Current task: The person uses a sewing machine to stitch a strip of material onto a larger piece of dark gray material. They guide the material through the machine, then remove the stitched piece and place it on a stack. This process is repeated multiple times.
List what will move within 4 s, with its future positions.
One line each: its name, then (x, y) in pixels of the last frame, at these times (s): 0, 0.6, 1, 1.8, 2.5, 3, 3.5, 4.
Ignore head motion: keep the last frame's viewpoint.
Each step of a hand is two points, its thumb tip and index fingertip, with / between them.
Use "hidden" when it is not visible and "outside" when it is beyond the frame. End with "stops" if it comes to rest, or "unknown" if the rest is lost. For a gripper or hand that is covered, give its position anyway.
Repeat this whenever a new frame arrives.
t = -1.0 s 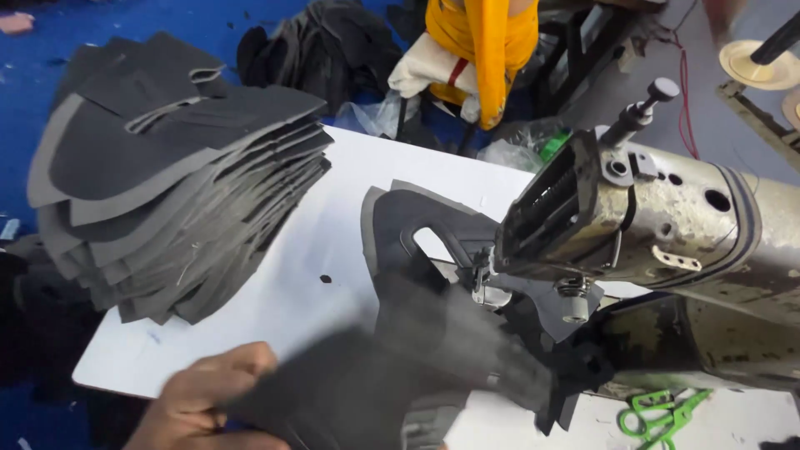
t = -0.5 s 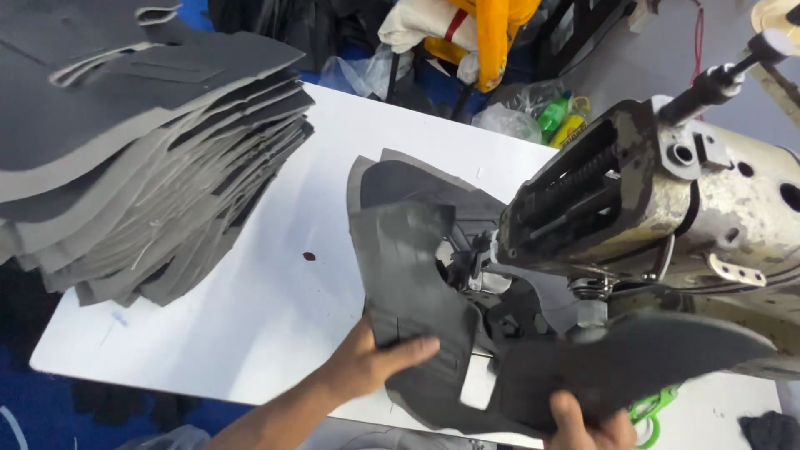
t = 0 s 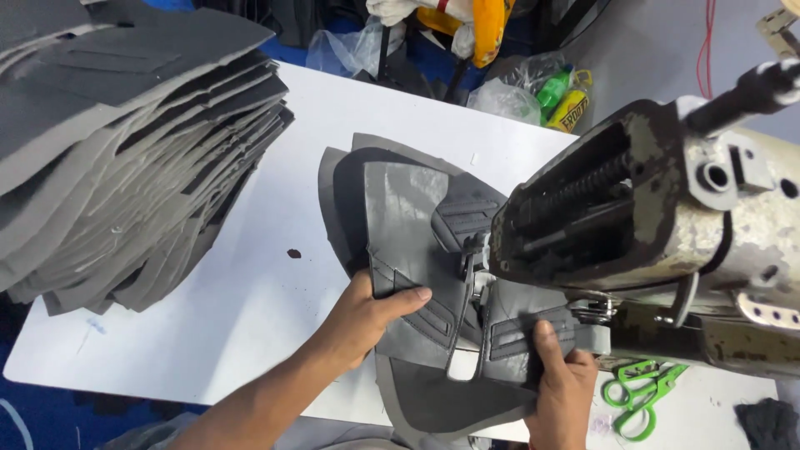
dark gray shoe upper panel: (431, 281) (428, 309) (423, 305) (418, 314) (421, 306) (416, 306) (417, 302) (419, 291)
U-shaped dark gray strip: hidden (595, 374) (514, 373) (455, 401) (457, 394) (445, 376) (445, 362) (449, 345)
left hand: (424, 293)/(427, 286) (434, 378)/(452, 373) (429, 369)/(439, 352) (431, 389)/(434, 353) (437, 378)/(439, 354) (438, 372)/(438, 347) (437, 372)/(440, 350) (443, 364)/(445, 343)
right hand: (546, 325)/(540, 336) (566, 404)/(573, 381) (497, 413)/(505, 387) (507, 384)/(518, 362) (484, 394)/(505, 383) (464, 372)/(472, 348) (454, 338)/(456, 316) (458, 328)/(458, 305)

